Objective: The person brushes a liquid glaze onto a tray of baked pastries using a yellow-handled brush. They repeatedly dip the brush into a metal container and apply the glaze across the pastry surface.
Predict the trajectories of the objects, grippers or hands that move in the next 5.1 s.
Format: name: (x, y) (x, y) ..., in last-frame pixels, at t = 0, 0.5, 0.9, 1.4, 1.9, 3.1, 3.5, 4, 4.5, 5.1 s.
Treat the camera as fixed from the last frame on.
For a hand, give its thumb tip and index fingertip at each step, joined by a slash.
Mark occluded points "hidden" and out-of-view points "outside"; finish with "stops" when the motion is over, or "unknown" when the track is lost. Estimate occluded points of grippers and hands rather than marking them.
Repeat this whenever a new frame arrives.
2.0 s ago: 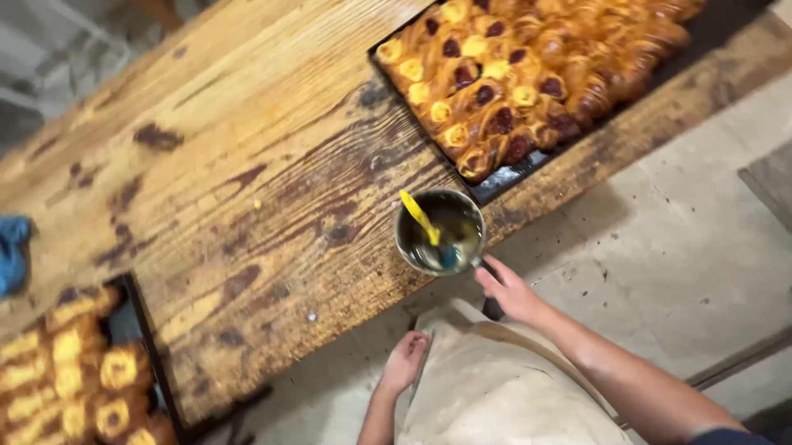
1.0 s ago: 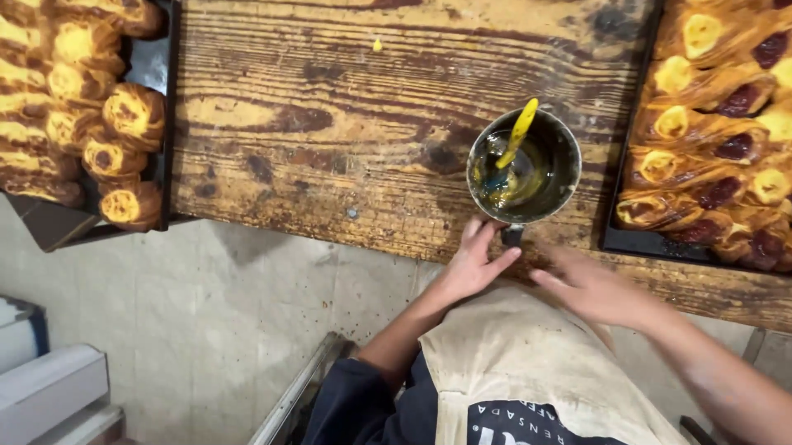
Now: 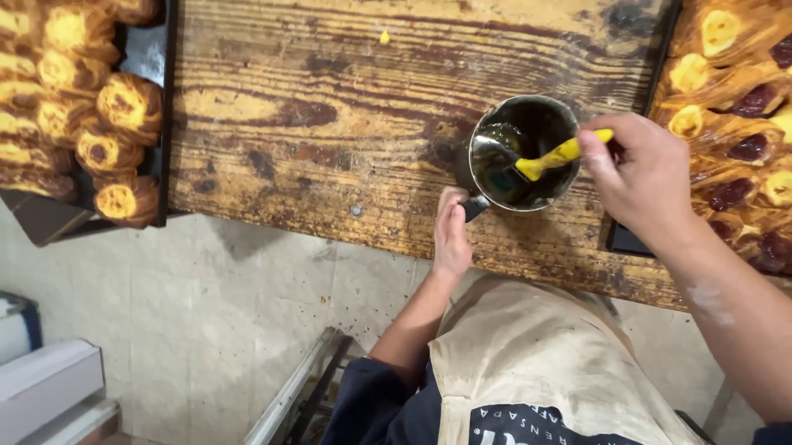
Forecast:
metal pot with black handle: (523, 153) (642, 191) outside outside outside outside outside outside outside outside
yellow-handled brush with blue bristles: (552, 158) (638, 185) (645, 240) (735, 260) outside outside outside (780, 191) outside outside
left hand: (457, 207)/(472, 210) (553, 242)/(552, 242) (758, 316)/(749, 324) outside outside outside outside outside outside outside
right hand: (580, 133)/(583, 133) outside outside outside outside outside outside outside outside outside

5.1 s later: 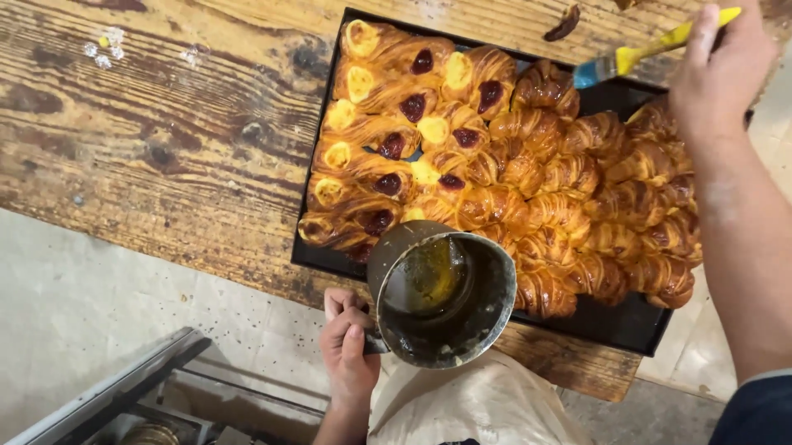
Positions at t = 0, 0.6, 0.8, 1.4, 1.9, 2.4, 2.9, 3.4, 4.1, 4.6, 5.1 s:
metal pot with black handle: (441, 295) (433, 315) (421, 327) (421, 362) (447, 354) (414, 324) (389, 327) (385, 338) (358, 357) (371, 357) (428, 338)
yellow-handled brush with blue bristles: (653, 48) (546, 199) (537, 257) (564, 288) (471, 336) (562, 312) (560, 303) (523, 286) (464, 313) (537, 303) hidden
left hand: (357, 323)/(371, 338) (346, 346)/(364, 359) (337, 364)/(353, 376) (339, 409)/(360, 417) (373, 390)/(386, 398) (343, 368)/(357, 382) (320, 387)/(344, 387) (316, 398)/(338, 400) (291, 419)/(319, 415) (300, 415)/(328, 417) (351, 379)/(365, 396)
right hand: (719, 9)/(711, 28) (570, 218)/(575, 230) (560, 269)/(555, 263) (603, 296)/(587, 288) (486, 341)/(487, 320) (631, 312)/(602, 286) (609, 299)/(596, 297) (546, 285)/(540, 277) (476, 315)/(483, 308) (565, 296)/(561, 306) unknown

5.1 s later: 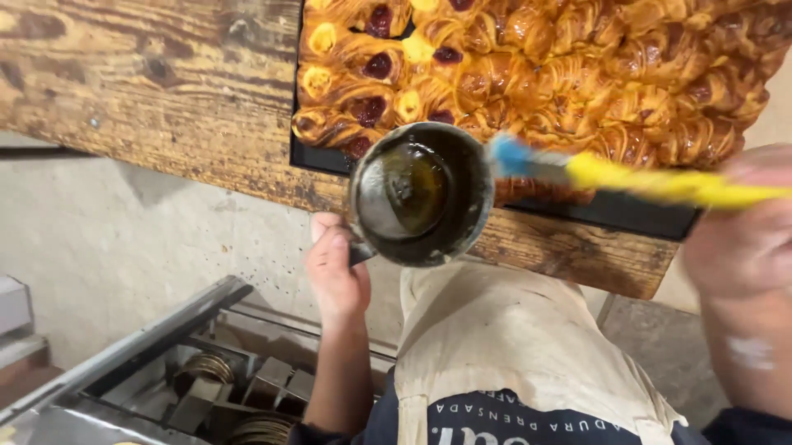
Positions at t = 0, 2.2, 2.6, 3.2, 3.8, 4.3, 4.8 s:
metal pot with black handle: (421, 194) (507, 146) (496, 161) (472, 160) (470, 153) (468, 150) (477, 150)
yellow-handled brush with blue bristles: hidden (662, 147) (568, 131) (625, 16) outside outside outside
left hand: (340, 234)/(359, 256) (426, 178)/(423, 209) (419, 189)/(420, 211) (399, 195)/(404, 218) (392, 190)/(407, 212) (392, 185)/(401, 211) (397, 184)/(403, 210)

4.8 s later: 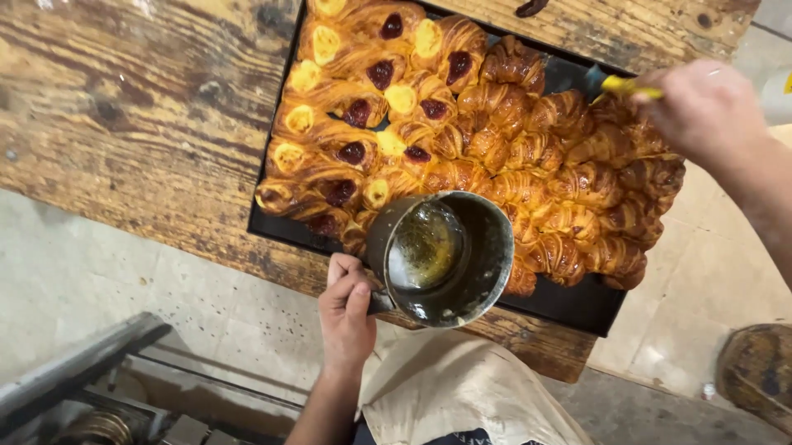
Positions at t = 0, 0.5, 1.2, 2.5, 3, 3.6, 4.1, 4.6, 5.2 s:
metal pot with black handle: (442, 258) (446, 266) (426, 302) (419, 296) (441, 298) (413, 294) (392, 290) (393, 280) (413, 276)
yellow-handled brush with blue bristles: (622, 87) (585, 147) (543, 269) (581, 376) (474, 317) (535, 317) (531, 302) (555, 317) (525, 338)
left hand: (364, 286)/(365, 305) (364, 298)/(370, 314) (341, 335)/(354, 349) (337, 284)/(331, 299) (367, 280)/(358, 299) (330, 279)/(332, 294) (302, 280)/(306, 297) (303, 271)/(308, 288) (322, 263)/(325, 280)
right hand: (631, 107)/(630, 104) (603, 193)/(589, 204) (576, 271)/(560, 265) outside/(601, 423) (498, 335)/(498, 322) (584, 338)/(573, 331) (543, 313)/(544, 304) (572, 335)/(569, 328) (544, 366)/(540, 362)

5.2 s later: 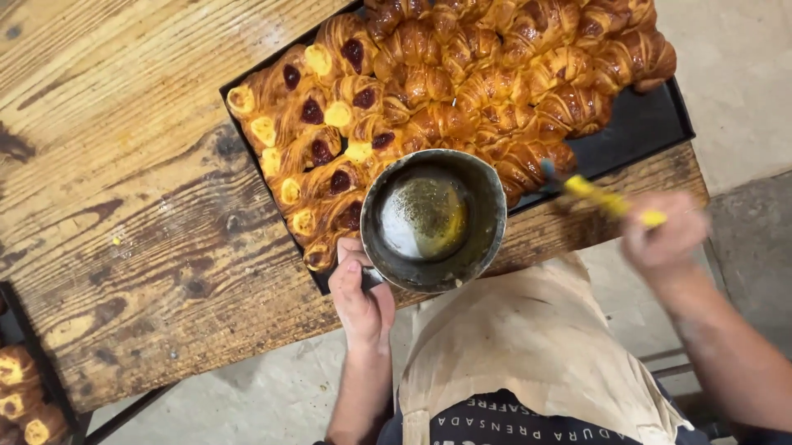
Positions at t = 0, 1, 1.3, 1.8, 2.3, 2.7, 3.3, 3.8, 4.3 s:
metal pot with black handle: (433, 220) (380, 269) (365, 276) (364, 287) (362, 289) (362, 297) (473, 232) (563, 184) (578, 169)
yellow-handled brush with blue bristles: (600, 197) (559, 182) (538, 174) (500, 224) (461, 260) (463, 250) (522, 236) (609, 171) (598, 148)
left hand: (353, 263)/(372, 275) (312, 324)/(340, 327) (304, 337)/(330, 342) (309, 351)/(333, 351) (309, 352)/(332, 364) (311, 362)/(336, 370) (409, 286)/(422, 303) (504, 248)/(521, 261) (521, 235)/(535, 263)
right hand: (638, 205)/(634, 206) (585, 201)/(597, 182) (556, 196)/(574, 182) (531, 245)/(536, 249) (480, 278)/(487, 276) (489, 259)/(498, 250) (566, 230)/(553, 218) (621, 152)/(608, 142) (616, 125)/(605, 119)

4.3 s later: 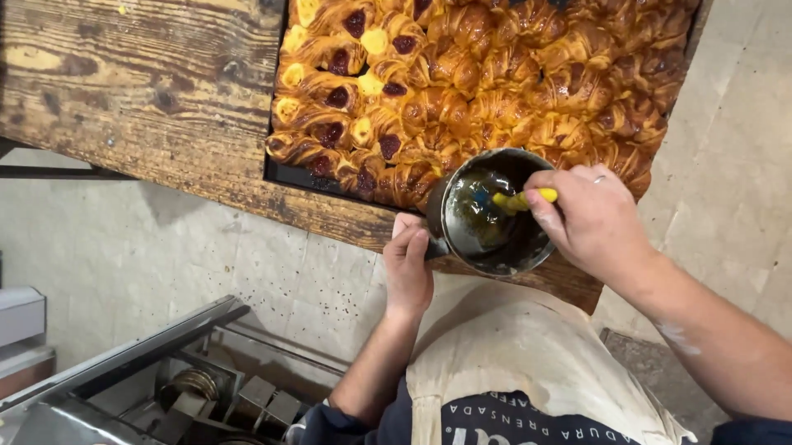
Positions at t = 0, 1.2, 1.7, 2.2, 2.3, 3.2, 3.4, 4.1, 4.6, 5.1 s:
metal pot with black handle: (496, 211) (461, 199) (465, 201) (449, 203) (447, 203) (466, 196) (476, 195) (514, 154) (538, 112) (535, 114)
yellow-handled brush with blue bristles: (514, 201) (594, 196) (566, 144) (560, 89) (576, 18) (614, 60) (653, 36) (572, 142) (660, 48) outside
left hand: (423, 230)/(418, 257) (391, 227)/(399, 248) (393, 233)/(400, 255) (384, 235)/(392, 256) (383, 234)/(389, 255) (395, 225)/(401, 249) (400, 227)/(405, 248) (439, 179)/(434, 200) (459, 138)/(454, 161) (451, 137)/(455, 162)
right hand: (534, 192)/(534, 185) (627, 191)/(623, 184) (586, 142)/(602, 154) (575, 91)/(579, 103) (577, 36)/(612, 53) (633, 79)/(643, 95) (689, 37)/(700, 25) (607, 127)/(605, 125) (747, 2)/(728, 13) outside

